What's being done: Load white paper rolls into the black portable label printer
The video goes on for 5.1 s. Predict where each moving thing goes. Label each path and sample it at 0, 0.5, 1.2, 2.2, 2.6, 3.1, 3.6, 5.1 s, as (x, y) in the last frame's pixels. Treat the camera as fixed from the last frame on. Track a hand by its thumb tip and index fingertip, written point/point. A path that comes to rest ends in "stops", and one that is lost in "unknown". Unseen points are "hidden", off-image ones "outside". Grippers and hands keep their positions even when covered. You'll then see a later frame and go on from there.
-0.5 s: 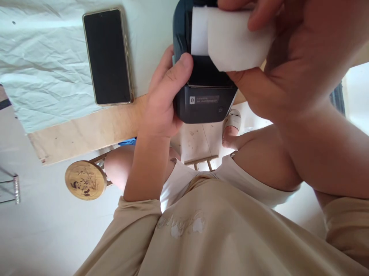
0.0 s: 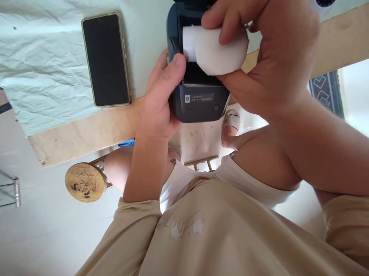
black portable label printer: (199, 69) (201, 67) (199, 61) (191, 54) (190, 55) (201, 48) (200, 55) (199, 58)
white paper roll with narrow core: (212, 46) (210, 33) (205, 60) (193, 58) (193, 61) (201, 79) (205, 102) (201, 101)
left hand: (181, 49)/(195, 46) (182, 47)/(198, 46) (176, 40)/(193, 46) (192, 69)/(180, 51) (182, 72)/(179, 48) (188, 77)/(182, 42) (194, 77)/(183, 48) (132, 35)/(182, 53)
right hand: (228, 68)/(214, 52) (224, 46)/(220, 49) (228, 72)/(222, 76) (200, 103)/(199, 78) (221, 81)/(210, 55) (281, 10)/outside (217, 72)/outside (219, 95)/outside

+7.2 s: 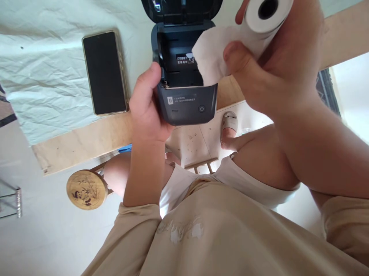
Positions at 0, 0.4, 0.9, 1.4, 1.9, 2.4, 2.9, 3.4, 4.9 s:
white paper roll with wide black core: (285, 19) (285, 19) (285, 19) (285, 19) (285, 19) (267, 25) (266, 26) (265, 27) (251, 32)
white paper roll with narrow core: (259, 29) (236, 36) (227, 63) (225, 61) (228, 58) stops
left hand: (157, 57)/(184, 62) (154, 55)/(184, 56) (147, 58)/(178, 63) (152, 54)/(177, 60) (156, 56)/(184, 60) (156, 52)/(184, 65) (163, 34)/(193, 40) (137, 29)/(188, 62) (154, 34)/(176, 63)
right hand: (230, 51)/(232, 7) (223, 65)/(222, 26) (223, 75)/(208, 56) (218, 75)/(208, 49) (225, 73)/(212, 36) (250, 55)/(239, 9) unknown

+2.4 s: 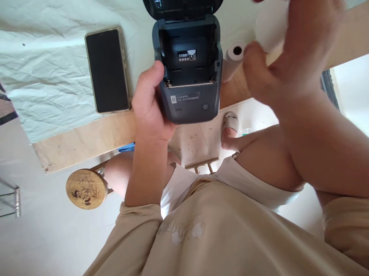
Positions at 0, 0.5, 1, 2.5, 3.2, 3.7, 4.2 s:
black portable label printer: (188, 67) (188, 67) (189, 67) (196, 69) stops
white paper roll with wide black core: (273, 23) (271, 24) (270, 25) (256, 30) (254, 30) (254, 19) (264, 23)
left hand: (161, 49)/(190, 62) (169, 30)/(199, 37) (144, 24)/(194, 59) (161, 30)/(182, 60) (171, 32)/(192, 59) (159, 33)/(186, 57) (166, 40)/(184, 60)

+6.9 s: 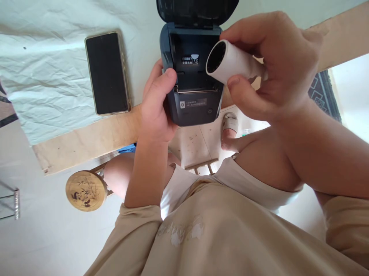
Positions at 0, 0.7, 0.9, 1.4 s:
white paper roll with wide black core: (235, 64) (244, 39) (239, 46) (233, 51)
left hand: (168, 53)/(182, 63) (162, 51)/(184, 64) (173, 55)/(185, 64) (189, 65)/(183, 63)
right hand: (233, 85)/(219, 54) (243, 68)/(223, 23) (238, 71)/(225, 30) (231, 75)/(220, 32)

